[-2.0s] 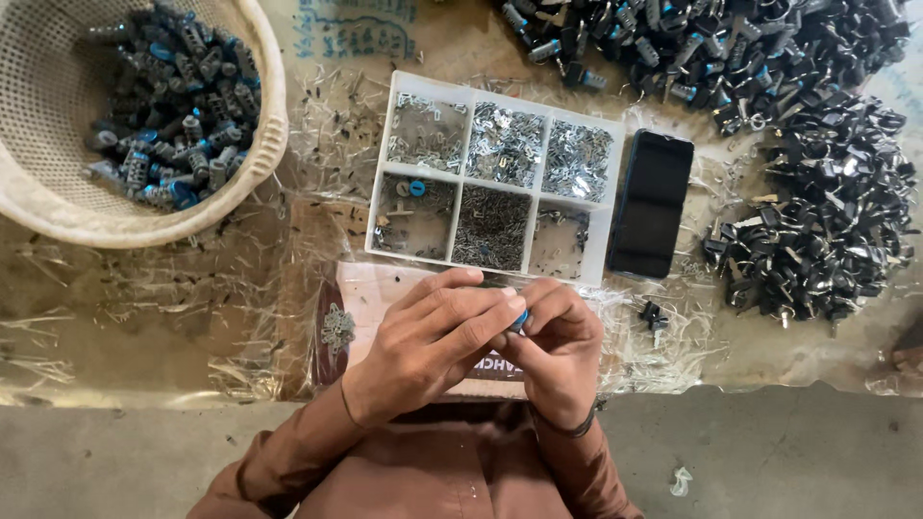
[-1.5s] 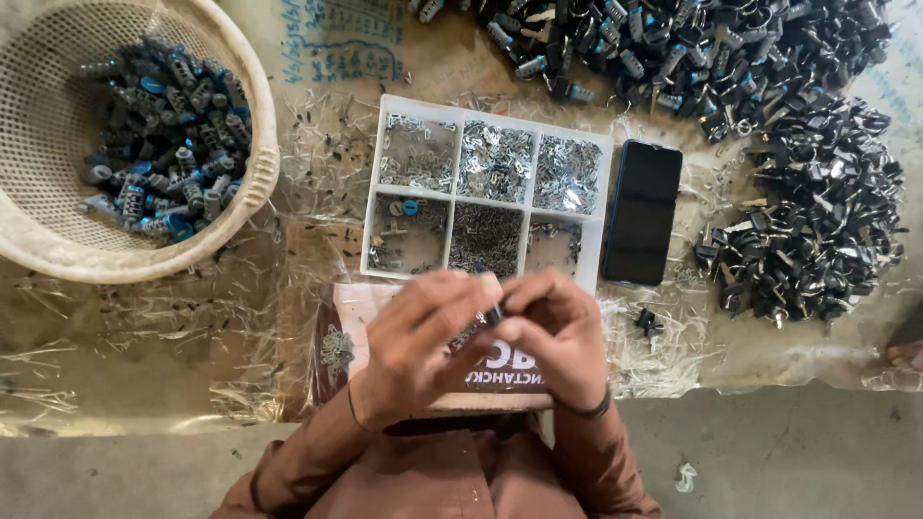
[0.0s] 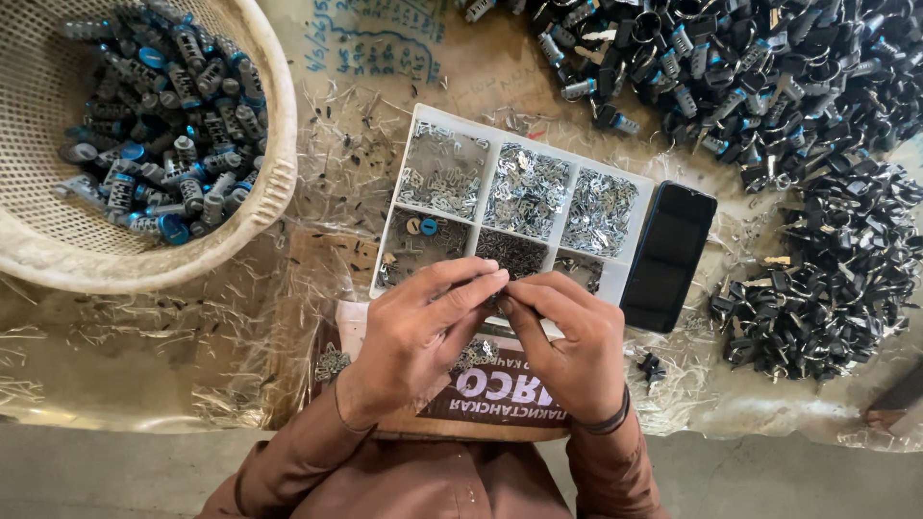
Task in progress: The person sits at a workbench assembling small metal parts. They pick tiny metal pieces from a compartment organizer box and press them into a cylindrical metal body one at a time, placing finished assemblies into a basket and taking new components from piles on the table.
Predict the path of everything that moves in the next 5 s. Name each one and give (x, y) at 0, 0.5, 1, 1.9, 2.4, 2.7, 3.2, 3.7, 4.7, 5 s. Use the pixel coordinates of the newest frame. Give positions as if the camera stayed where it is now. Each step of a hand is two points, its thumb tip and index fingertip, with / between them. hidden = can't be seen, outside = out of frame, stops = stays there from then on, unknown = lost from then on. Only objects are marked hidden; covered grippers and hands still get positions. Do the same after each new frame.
left hand: (477, 312)/(499, 273) (481, 321)/(507, 287) (483, 318)/(490, 277) (496, 326)/(494, 283) (498, 327)/(495, 284) (494, 327)/(497, 284) (496, 327)/(490, 287) (491, 326)/(489, 286) (492, 329)/(481, 290) (491, 326)/(485, 293)
right hand: (509, 298)/(510, 286) (510, 306)/(515, 298) (511, 295)/(524, 275) (514, 301)/(512, 295) (515, 297)/(515, 296) (511, 303)/(517, 297) (518, 300)/(513, 298) (508, 305)/(511, 297) (525, 309)/(532, 292) (517, 313)/(529, 296)

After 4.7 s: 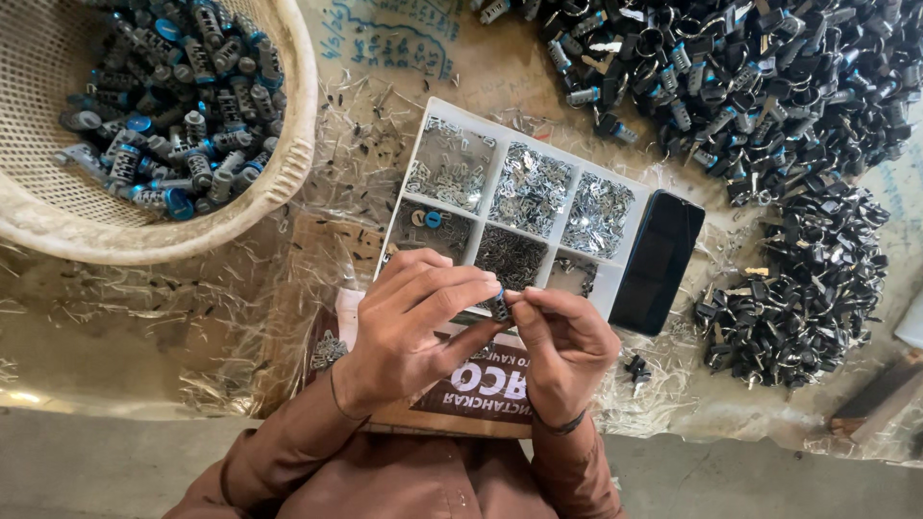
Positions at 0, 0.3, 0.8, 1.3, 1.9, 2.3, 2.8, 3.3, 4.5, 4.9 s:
right hand: (524, 308)/(532, 292) (516, 312)/(529, 295) (530, 278)/(550, 257) (536, 266)/(543, 253) (521, 272)/(535, 255) (531, 283)/(539, 277) (522, 305)/(529, 291) (527, 299)/(547, 277) (505, 277)/(523, 256) (524, 296)/(527, 287)

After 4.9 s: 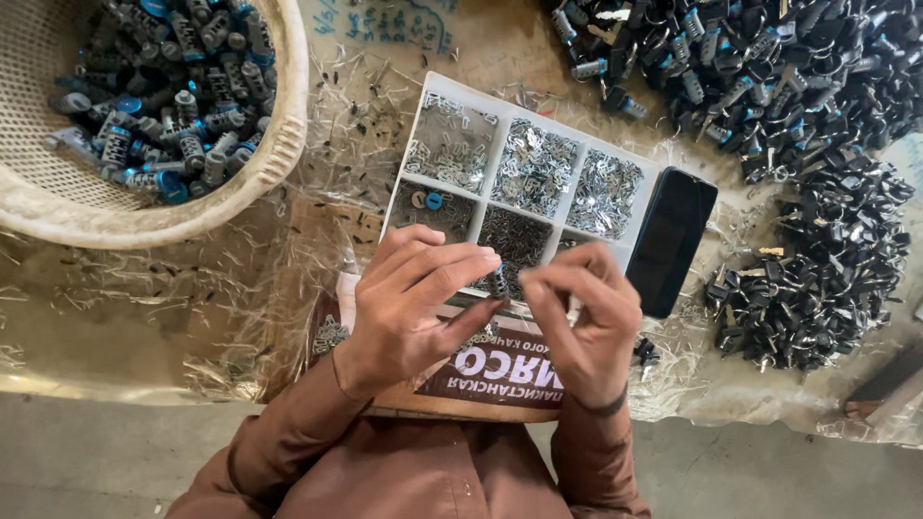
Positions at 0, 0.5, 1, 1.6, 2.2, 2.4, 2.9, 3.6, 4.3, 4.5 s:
grey lock cylinder with blue cap: (498, 281) (498, 286) (484, 315) (443, 335) (489, 409) (512, 436) (500, 429) (392, 396) (313, 376) (344, 384)
left hand: (496, 299)/(490, 261) (492, 298)/(497, 264) (492, 337)/(491, 299) (448, 370)/(437, 319) (481, 427)/(492, 389) (497, 448)/(517, 414) (488, 447)/(507, 409) (382, 414)/(376, 369) (325, 390)/(296, 351) (351, 401)/(330, 361)
right hand: (528, 276)/(531, 267) (513, 293)/(517, 278) (496, 336)/(502, 306) (520, 392)/(555, 372) (496, 422)/(505, 416) (524, 422)/(539, 424) (514, 413)/(526, 416) (416, 400)/(425, 372) (386, 402)/(405, 356) (389, 406)/(390, 362)

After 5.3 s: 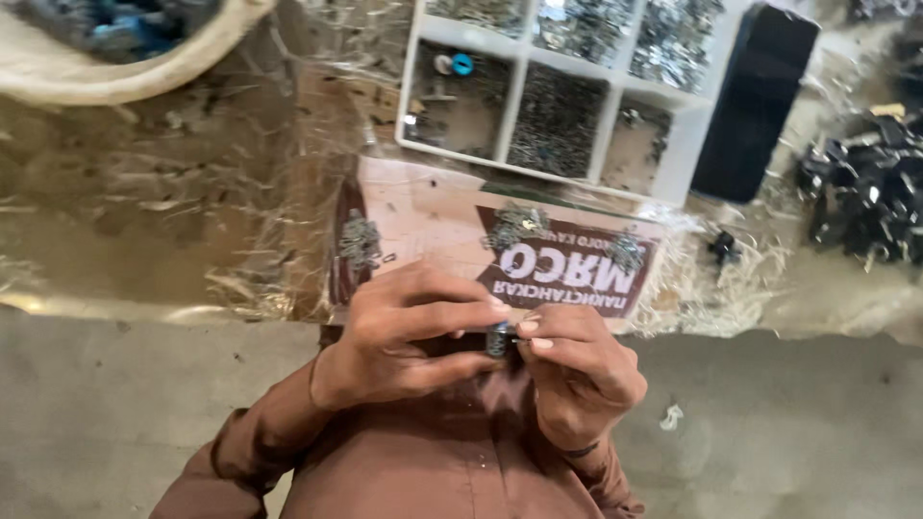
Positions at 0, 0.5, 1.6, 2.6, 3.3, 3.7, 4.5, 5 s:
grey lock cylinder with blue cap: (498, 339) (500, 337) (449, 343) (522, 341) (472, 300) (500, 329) (554, 353) (548, 347)
left hand: (487, 362)/(495, 310) (490, 360)/(501, 311) (448, 362)/(441, 313) (504, 355)/(531, 313) (468, 328)/(471, 274) (496, 346)/(503, 300) (536, 371)/(563, 327) (536, 367)/(557, 319)
right hand: (516, 339)/(539, 337) (513, 323)/(531, 326) (491, 352)/(494, 345) (535, 348)/(542, 334) (494, 327)/(529, 285) (509, 356)/(514, 336) (551, 356)/(564, 343) (698, 260)/(736, 247)

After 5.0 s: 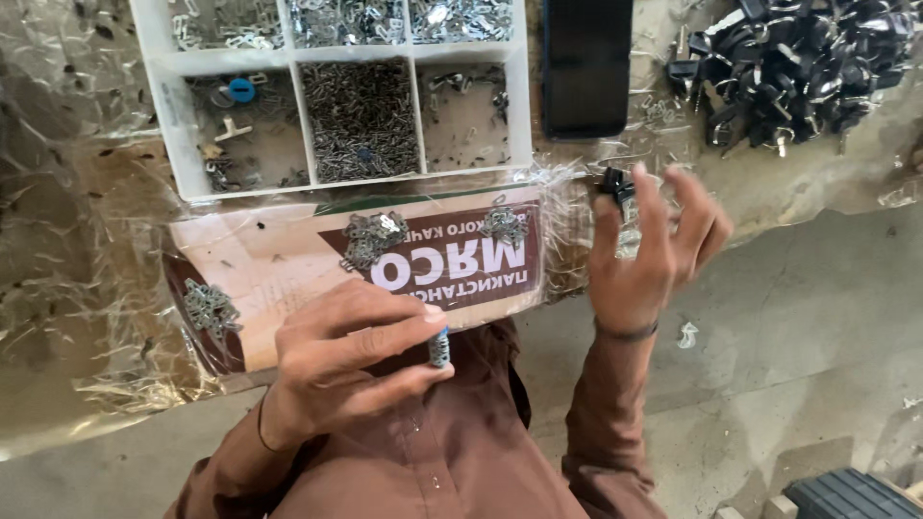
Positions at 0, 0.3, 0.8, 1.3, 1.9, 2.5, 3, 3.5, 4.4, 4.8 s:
grey lock cylinder with blue cap: (438, 346) (435, 343) (422, 352) (142, 351) (243, 354) (376, 353) (406, 345) (397, 336) (417, 342) (417, 343)
left hand: (437, 368)/(433, 317) (439, 366)/(431, 317) (425, 363)/(403, 322) (181, 357)/(94, 337) (271, 368)/(209, 335) (385, 376)/(355, 330) (407, 367)/(391, 323) (406, 358)/(380, 310) (418, 359)/(400, 316) (418, 362)/(404, 317)
right hand: (597, 199)/(632, 173) (620, 183)/(632, 167) (443, 346)/(449, 316) (317, 381)/(284, 337) (391, 349)/(379, 339) (400, 346)/(405, 342) (429, 349)/(430, 324) (473, 303)/(494, 269) (456, 328)/(492, 273) (469, 339)/(479, 317)

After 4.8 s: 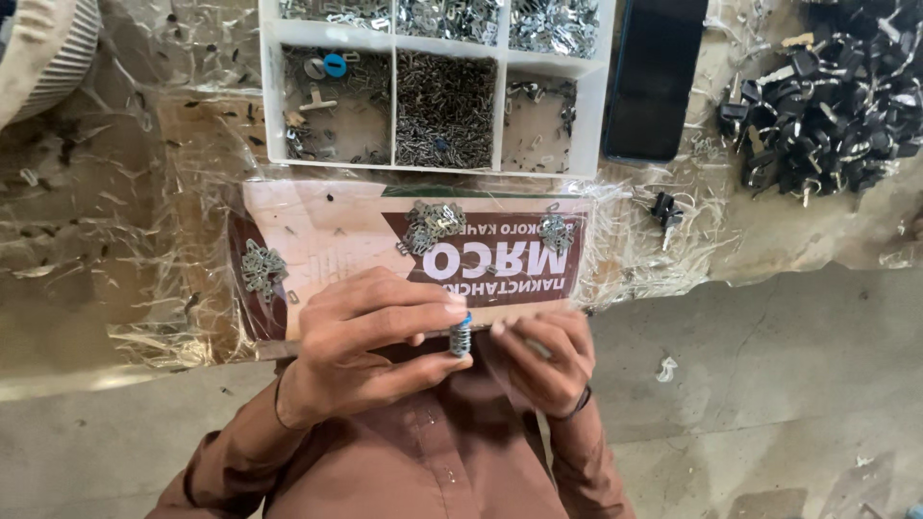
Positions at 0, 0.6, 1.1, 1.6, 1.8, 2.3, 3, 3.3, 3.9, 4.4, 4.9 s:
grey lock cylinder with blue cap: (460, 336) (473, 344) (476, 345) (491, 332) (468, 318) (492, 298) (494, 310) (478, 295) (473, 311) hidden hidden
black-headed keys on a ring: (666, 212) (666, 212) (666, 212) (666, 212) (666, 212) (624, 268) (556, 305) (517, 292) (500, 316) hidden hidden
left hand: (455, 355)/(454, 309) (468, 372)/(467, 317) (471, 365)/(470, 317) (465, 350)/(482, 320) (450, 327)/(466, 303) (479, 308)/(492, 284) (485, 321)/(497, 296) (468, 314)/(465, 288) (457, 325)/(462, 298) (247, 257)/(207, 232) (301, 274)/(218, 220)
right hand: (489, 341)/(505, 321) (503, 336)/(517, 327) (497, 348)/(505, 344) (508, 344)/(515, 321) (634, 236)/(662, 218) (617, 262)/(641, 253) (539, 306)/(575, 305) (518, 302)/(556, 274) (508, 304)/(512, 290) (626, 184)/(631, 109) (565, 272)/(553, 234)

